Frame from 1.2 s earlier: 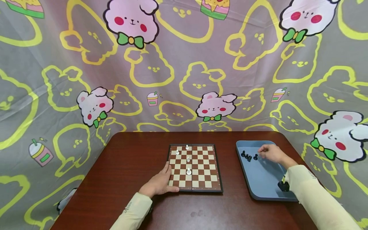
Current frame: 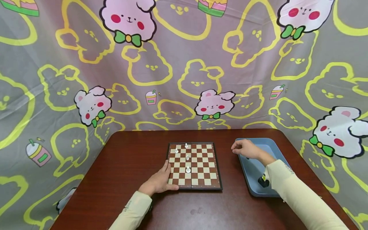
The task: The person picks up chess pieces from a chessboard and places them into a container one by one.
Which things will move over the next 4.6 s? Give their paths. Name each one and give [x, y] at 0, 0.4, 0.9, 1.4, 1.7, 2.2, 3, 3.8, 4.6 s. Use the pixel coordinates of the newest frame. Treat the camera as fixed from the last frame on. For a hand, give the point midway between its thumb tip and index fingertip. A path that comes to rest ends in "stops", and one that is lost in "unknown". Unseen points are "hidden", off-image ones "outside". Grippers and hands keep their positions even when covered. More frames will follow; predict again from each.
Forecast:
large white chess piece: [189, 169] [189, 169] [189, 169] [189, 169] [189, 169] [189, 169] [188, 169] [188, 168] [202, 160]
right hand: [233, 150] [221, 155] [207, 160] [197, 164] [192, 166] [188, 167] [187, 171] [188, 171] [201, 162]

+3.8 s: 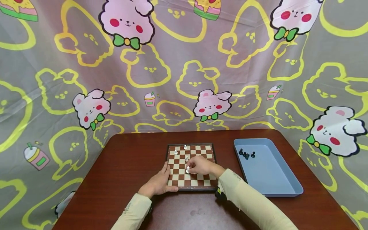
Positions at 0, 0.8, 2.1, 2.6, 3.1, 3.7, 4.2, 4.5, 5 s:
large white chess piece: [188, 169] [202, 161] [242, 155] [248, 158] [251, 159] [249, 162] stops
right hand: [188, 172] [200, 162] [241, 158] [247, 160] [250, 161] [252, 160] [252, 159] [249, 158] [241, 155]

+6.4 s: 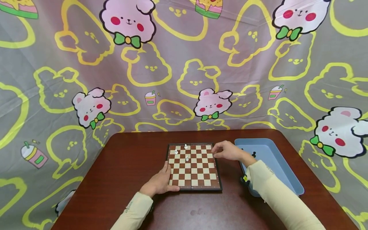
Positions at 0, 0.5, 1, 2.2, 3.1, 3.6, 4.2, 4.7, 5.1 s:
white chess pawn: [187, 158] [187, 158] [187, 158] [187, 159] [190, 158] [202, 156] [218, 152] [235, 152] [245, 154]
right hand: [212, 155] [202, 157] [192, 159] [186, 160] [190, 159] [201, 156] [217, 153] [234, 153] [245, 155]

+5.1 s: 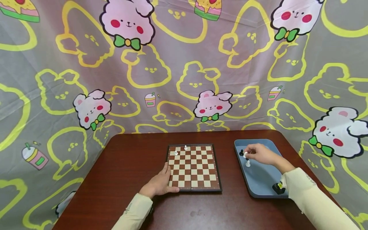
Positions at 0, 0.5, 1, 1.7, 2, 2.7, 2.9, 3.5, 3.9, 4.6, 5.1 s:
white chess pawn: [245, 155] [254, 157] [256, 160] [254, 166] stops
right hand: [245, 156] [253, 158] [255, 161] [257, 161] [256, 159] [243, 155] [237, 154] [221, 151] [210, 149] [197, 148] [189, 147]

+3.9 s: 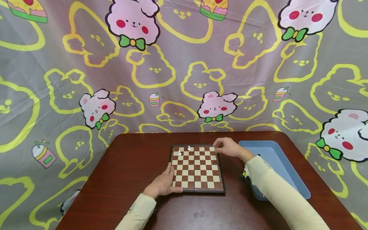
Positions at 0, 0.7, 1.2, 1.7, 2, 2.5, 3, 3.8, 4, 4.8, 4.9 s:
white chess pawn: [189, 148] [189, 148] [189, 148] [189, 148] [189, 148] [189, 148] [189, 148] [192, 150] [195, 150] [207, 153] [210, 154]
right hand: [214, 149] [201, 148] [192, 147] [189, 146] [189, 147] [188, 147] [188, 149] [192, 151] [194, 151] [207, 154] [209, 155]

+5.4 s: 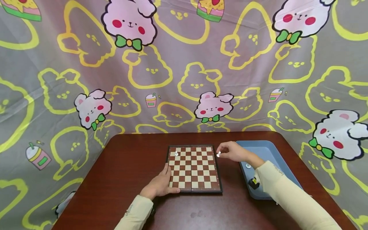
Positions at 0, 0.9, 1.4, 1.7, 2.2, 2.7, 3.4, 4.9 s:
white chess pawn: [219, 155] [243, 158] [252, 162] [256, 164] [256, 168] [254, 170] [249, 177] hidden
right hand: [218, 155] [243, 159] [252, 164] [255, 166] [256, 170] [254, 172] [253, 167] [216, 153]

